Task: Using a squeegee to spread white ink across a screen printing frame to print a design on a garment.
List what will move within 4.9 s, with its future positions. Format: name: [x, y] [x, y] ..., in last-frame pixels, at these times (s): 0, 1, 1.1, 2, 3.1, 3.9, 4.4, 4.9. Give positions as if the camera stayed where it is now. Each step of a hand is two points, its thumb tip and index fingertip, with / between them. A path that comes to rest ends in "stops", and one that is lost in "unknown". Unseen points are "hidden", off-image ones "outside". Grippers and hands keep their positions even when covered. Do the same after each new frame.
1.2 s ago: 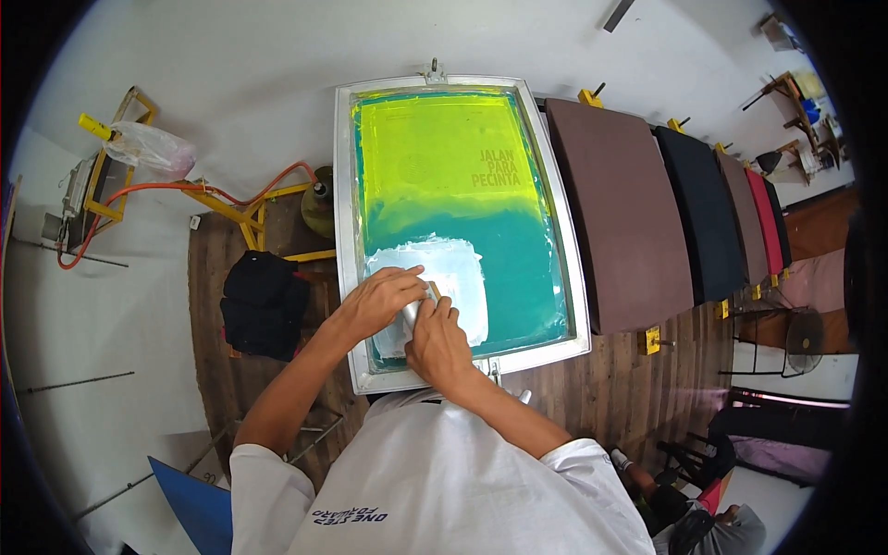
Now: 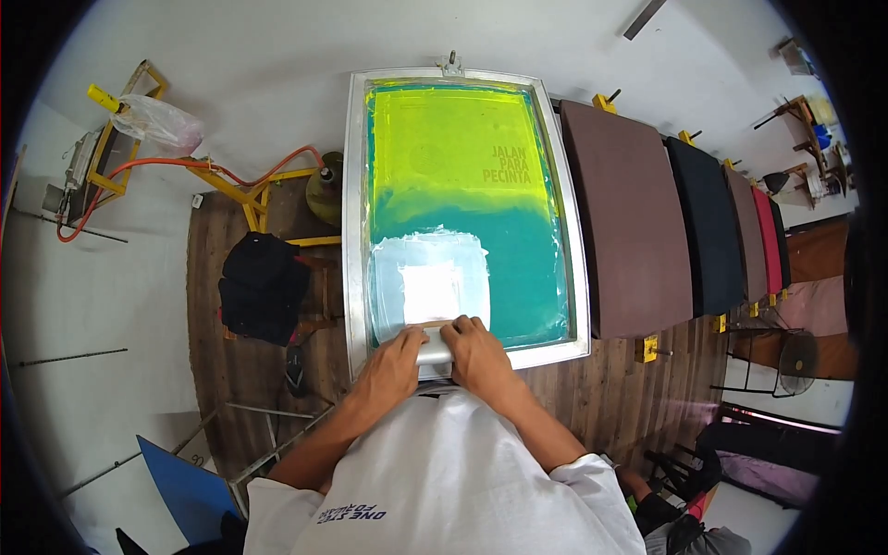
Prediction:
squeegee with aluminium handle: [434, 344] [430, 278] [428, 281] [431, 325] [436, 333] [433, 299] [433, 313] [435, 320]
left hand: [409, 356]/[420, 327] [403, 292]/[423, 266] [403, 292]/[424, 265] [406, 348]/[424, 313] [409, 355]/[424, 320] [407, 317]/[424, 287] [409, 334]/[425, 300] [409, 346]/[428, 309]
right hand: [459, 356]/[449, 334] [453, 294]/[442, 273] [454, 291]/[440, 272] [448, 336]/[439, 315] [457, 345]/[440, 321] [454, 311]/[436, 286] [451, 321]/[438, 299] [450, 333]/[440, 310]

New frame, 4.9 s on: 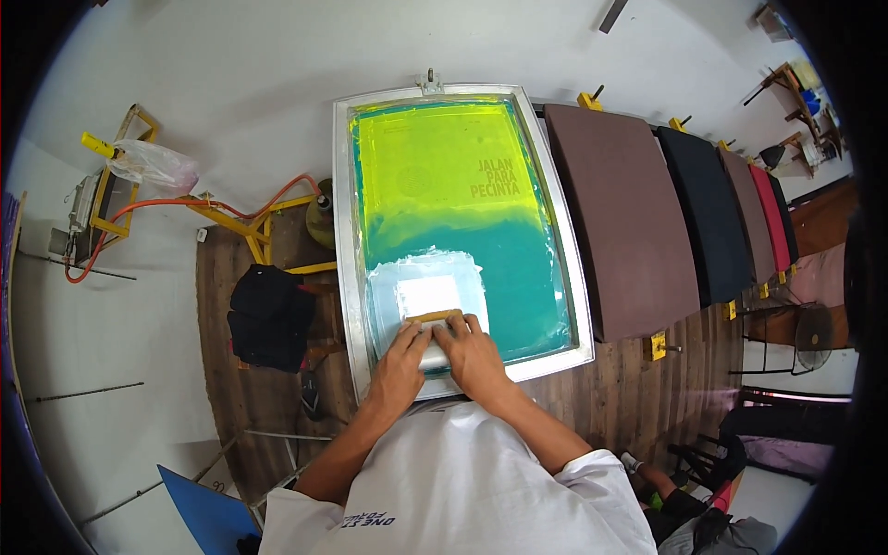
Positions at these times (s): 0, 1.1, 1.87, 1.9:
squeegee with aluminium handle: [434, 341] [441, 373] [433, 323] [432, 324]
left hand: [411, 368]/[426, 331] [424, 396]/[434, 361] [412, 350]/[425, 316] [412, 351]/[425, 317]
right hand: [451, 352]/[439, 331] [461, 377]/[446, 358] [449, 330]/[438, 315] [449, 332]/[438, 317]

